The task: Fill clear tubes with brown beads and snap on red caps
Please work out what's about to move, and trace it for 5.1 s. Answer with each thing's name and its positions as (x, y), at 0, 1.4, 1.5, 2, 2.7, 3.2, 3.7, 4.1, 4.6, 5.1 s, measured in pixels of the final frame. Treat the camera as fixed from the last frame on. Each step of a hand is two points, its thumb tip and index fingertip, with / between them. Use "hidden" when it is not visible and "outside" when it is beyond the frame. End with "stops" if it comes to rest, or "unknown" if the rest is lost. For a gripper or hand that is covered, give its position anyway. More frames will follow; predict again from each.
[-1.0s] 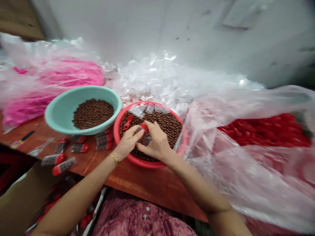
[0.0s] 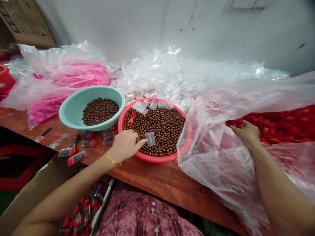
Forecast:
clear plastic tube: (150, 139) (148, 127) (146, 130) (144, 126) (146, 127) (141, 129) stops
red cap: hidden (162, 109) (160, 110) (159, 109) (154, 117) (149, 128) (152, 115) (152, 118) (148, 126) (146, 125)
left hand: (145, 139)/(136, 143) (151, 132)/(150, 126) (150, 131)/(149, 126) (147, 128)/(146, 122) (149, 131)/(148, 127) (148, 130)/(147, 129) (146, 131)/(145, 123) (147, 131)/(146, 124) (148, 133)/(148, 128) (148, 134)/(145, 131)
right hand: (226, 125)/(232, 126) (164, 113)/(166, 113) (166, 113)/(167, 114) (161, 115)/(162, 117) (152, 126)/(152, 124) (147, 133)/(150, 131) (154, 118)/(153, 125) (153, 121)/(148, 121) (151, 129)/(144, 121) (148, 128)/(142, 123)

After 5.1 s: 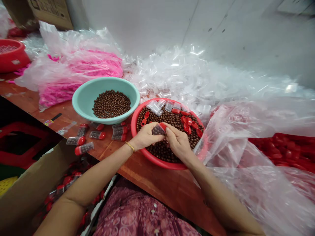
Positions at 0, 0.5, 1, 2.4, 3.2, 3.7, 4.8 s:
clear plastic tube: (157, 130) (162, 136) (161, 147) hidden hidden hidden hidden
red cap: (163, 127) (168, 135) (167, 147) hidden hidden hidden hidden
clear plastic tube: (154, 107) (154, 107) (154, 107) (155, 105) (170, 129) (165, 130) (159, 132)
red cap: hidden (153, 124) (154, 127) (184, 120) (189, 119) (181, 122) (166, 128)
left hand: (166, 137)/(161, 133) (167, 142)/(162, 140) (163, 151)/(161, 147) (158, 110)/(153, 110) (172, 133)/(173, 126) (167, 137)/(168, 130) (165, 139)/(165, 130)
right hand: (166, 130)/(159, 124) (171, 121)/(164, 128) (167, 118)/(153, 114) (181, 124)/(178, 125) (185, 122)/(182, 124) (184, 126)/(175, 126) (168, 133)/(162, 126)

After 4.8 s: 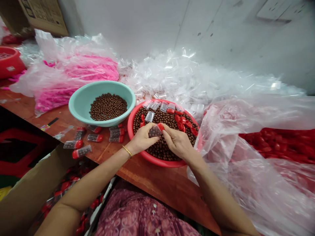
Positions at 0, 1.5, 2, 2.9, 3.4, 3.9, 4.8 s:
red cap: (143, 121) (144, 122) (178, 128) (181, 126) (181, 124) (180, 127) (170, 123)
clear plastic tube: (150, 117) (150, 117) (150, 116) (153, 129) (163, 126) (160, 129) (161, 133)
left hand: (160, 137)/(160, 129) (95, 161)/(93, 156) (149, 114)/(155, 115) (151, 126)/(148, 129) (166, 132)/(168, 128) (164, 136)/(164, 129) (165, 138)/(163, 137)
right hand: (163, 132)/(157, 125) (148, 128)/(147, 124) (178, 128)/(179, 126) (183, 127)/(183, 126) (183, 127)/(183, 125) (182, 127)/(181, 126) (169, 125)/(169, 120)

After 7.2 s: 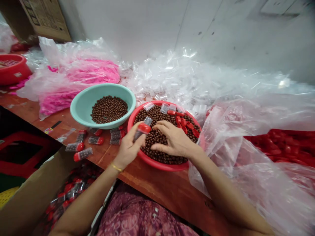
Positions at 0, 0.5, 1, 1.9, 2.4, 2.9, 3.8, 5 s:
clear plastic tube: (148, 121) (146, 132) (151, 139) (159, 133) (164, 128) (158, 129) (153, 134) (82, 175)
red cap: hidden hidden (178, 119) (184, 120) (183, 117) (176, 122) (160, 132) (88, 169)
left hand: (144, 134)/(142, 121) (96, 161)/(96, 153) (144, 137)/(154, 136) (159, 136)/(162, 137) (166, 136)/(167, 129) (161, 136)/(161, 127) (163, 138)/(157, 138) (92, 171)/(87, 169)
right hand: (152, 141)/(153, 127) (149, 131)/(144, 131) (178, 125)/(179, 122) (189, 119)/(182, 115) (184, 120)/(180, 115) unknown

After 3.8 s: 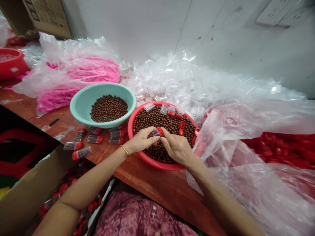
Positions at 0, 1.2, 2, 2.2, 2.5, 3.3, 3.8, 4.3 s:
clear plastic tube: (154, 134) (80, 174) hidden hidden hidden hidden hidden hidden
red cap: (160, 132) (86, 168) hidden hidden hidden hidden hidden hidden
clear plastic tube: (149, 107) (149, 107) (150, 108) (151, 117) (154, 121) (161, 131) (159, 131) (159, 129)
red cap: (182, 127) (178, 124) (177, 122) (178, 122) (178, 123) (186, 118) (181, 125) (170, 121)
left hand: (163, 138)/(157, 138) (91, 170)/(85, 169) (150, 109)/(153, 110) (150, 120)/(150, 119) (154, 133)/(153, 136) (165, 135)/(162, 131) (164, 133)/(160, 132) (164, 133)/(161, 132)
right hand: (162, 138)/(158, 130) (177, 127)/(179, 126) (178, 126)/(178, 122) (179, 126)/(178, 122) (178, 126)/(178, 123) (185, 121)/(185, 117) (183, 124)/(181, 126) (169, 125)/(168, 117)

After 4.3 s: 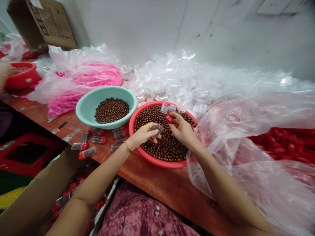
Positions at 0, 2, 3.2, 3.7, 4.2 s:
red cap: (170, 119) hidden hidden hidden (168, 125)

